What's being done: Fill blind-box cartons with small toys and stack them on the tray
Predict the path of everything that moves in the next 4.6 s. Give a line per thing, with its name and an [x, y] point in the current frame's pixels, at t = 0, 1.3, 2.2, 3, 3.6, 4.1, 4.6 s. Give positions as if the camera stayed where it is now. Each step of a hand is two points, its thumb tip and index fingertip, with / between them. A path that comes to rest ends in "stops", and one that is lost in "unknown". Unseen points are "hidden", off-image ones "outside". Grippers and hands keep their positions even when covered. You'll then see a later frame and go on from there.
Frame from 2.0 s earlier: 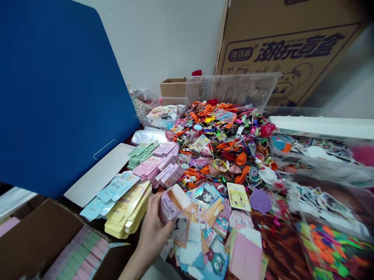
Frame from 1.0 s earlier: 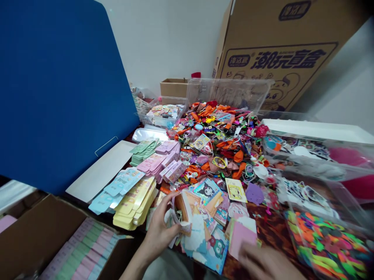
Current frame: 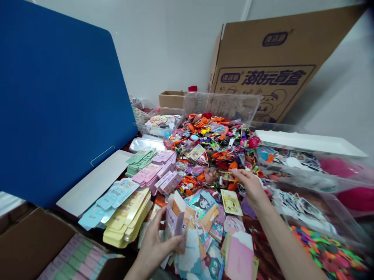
lilac blind-box carton: [175, 217] [176, 229] [186, 227] [182, 226] [189, 230] [201, 232] [198, 236]
yellow elastic cord loop: [229, 177] hidden [220, 199] stops
white-edged cartoon sticker: hidden hidden hidden hidden hidden [321, 208] [358, 228]
left hand: [177, 235]/[170, 206] [179, 242]/[177, 210] [191, 240]/[185, 210] [191, 243]/[183, 209] [192, 242]/[186, 211] [205, 247]/[205, 213] [203, 247]/[201, 215]
right hand: [230, 170]/[232, 176] [245, 209]/[242, 208] [268, 220]/[265, 223] [350, 239]/[348, 249] [305, 204]/[310, 203] [329, 210]/[331, 215] [369, 237]/[358, 222]

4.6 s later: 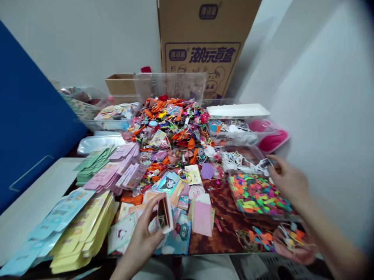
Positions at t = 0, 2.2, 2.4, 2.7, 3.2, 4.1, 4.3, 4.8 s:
lilac blind-box carton: [163, 215] [158, 214] [162, 214] [168, 211] [175, 214] [173, 214] stops
white-edged cartoon sticker: [265, 163] [258, 179] [258, 180] [257, 175] [231, 185] [180, 205] hidden hidden
small green plastic toy: hidden hidden hidden [261, 186] [237, 197] [187, 222] [187, 222] [175, 205]
left hand: [168, 222]/[164, 196] [161, 224]/[156, 200] [164, 222]/[158, 198] [170, 222]/[164, 197] [170, 230]/[171, 198] [161, 234]/[170, 200] [160, 232]/[173, 200] [165, 232]/[169, 199]
right hand: [269, 167]/[265, 159] [261, 181]/[262, 186] [262, 180]/[263, 185] [261, 180]/[263, 182] unknown

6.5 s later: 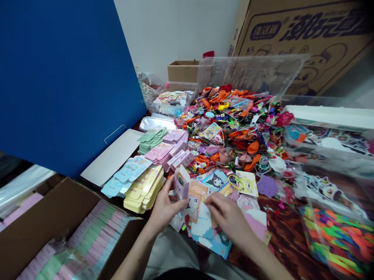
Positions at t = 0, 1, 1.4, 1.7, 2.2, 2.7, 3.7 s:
lilac blind-box carton: [182, 185] [201, 198] [188, 189] [201, 197] [220, 216] [222, 221] [221, 229]
left hand: [188, 199]/[178, 174] [195, 214]/[199, 183] [188, 200]/[186, 174] [199, 211]/[194, 182] [213, 220]/[206, 192] [215, 215]/[210, 196] [214, 218]/[212, 197]
right hand: [210, 203]/[206, 208] [219, 203]/[212, 195] [216, 212]/[212, 212] [215, 214]/[215, 204] [229, 205]/[228, 197] [232, 204]/[227, 193] [229, 213]/[221, 208]

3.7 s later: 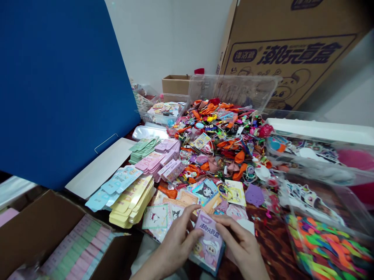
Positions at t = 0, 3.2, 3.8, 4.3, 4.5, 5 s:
lilac blind-box carton: [207, 241] [174, 173] stops
lilac blind-box carton: hidden [181, 150] [196, 265] [206, 255] [210, 252] [213, 260]
left hand: [201, 230]/[201, 207] [173, 163]/[176, 144] [200, 278]/[218, 278] [202, 230]/[213, 246] [204, 236]/[205, 238] [205, 250]/[211, 224]
right hand: [215, 224]/[209, 219] [227, 213]/[220, 201] [212, 232]/[209, 249] [217, 234]/[209, 223] [222, 230]/[221, 214] [222, 233]/[224, 241]

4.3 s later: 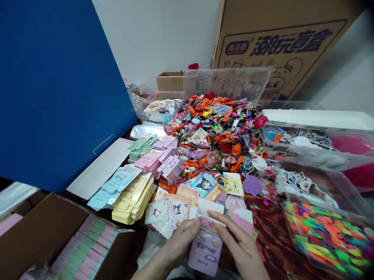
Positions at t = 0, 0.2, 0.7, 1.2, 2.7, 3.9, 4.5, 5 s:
lilac blind-box carton: [206, 243] [209, 241] [213, 248] [208, 245] [201, 249] [203, 251] [205, 255] [194, 212]
left hand: [201, 220]/[213, 235] [203, 226]/[205, 229] [205, 239]/[211, 215] [200, 240]/[203, 213] [192, 239]/[200, 204] [197, 241]/[204, 207] [203, 231]/[209, 218] [213, 227]/[201, 199]
right hand: [216, 224]/[208, 214] [220, 220]/[220, 205] [221, 222]/[223, 230] [217, 223]/[217, 230] [210, 221]/[210, 230] [213, 229]/[205, 228] [214, 225]/[208, 223] [226, 197]/[225, 192]

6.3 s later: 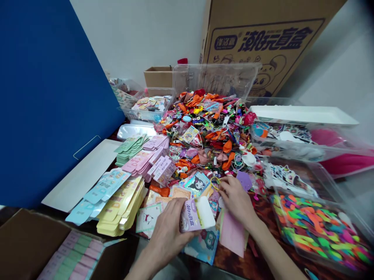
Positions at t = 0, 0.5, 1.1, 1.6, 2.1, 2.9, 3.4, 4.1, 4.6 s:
lilac blind-box carton: [196, 215] [191, 210] [194, 210] [191, 214] [190, 221] [199, 211] [191, 209] [195, 215] [188, 215]
yellow cartoon card: [200, 212] [194, 209] [195, 209] [191, 213] [190, 219] [202, 205] [192, 207] [196, 213] [190, 212]
yellow elastic cord loop: [216, 184] [250, 173] [230, 190] [225, 204] [228, 207] [206, 203] hidden hidden hidden
left hand: [194, 230]/[190, 204] [194, 227]/[189, 197] [195, 225]/[191, 200] [189, 227]/[188, 200] [191, 230]/[188, 200] [193, 224]/[194, 199] [189, 216]/[185, 194] [196, 225]/[191, 200] [188, 225]/[183, 201]
right hand: [219, 187]/[221, 191] [239, 169]/[244, 174] [221, 189]/[215, 191] [212, 197]/[206, 199] [217, 200]/[211, 193] [211, 202]/[203, 199] [250, 211]/[246, 220] [322, 217]/[319, 221] [328, 231]/[328, 236]

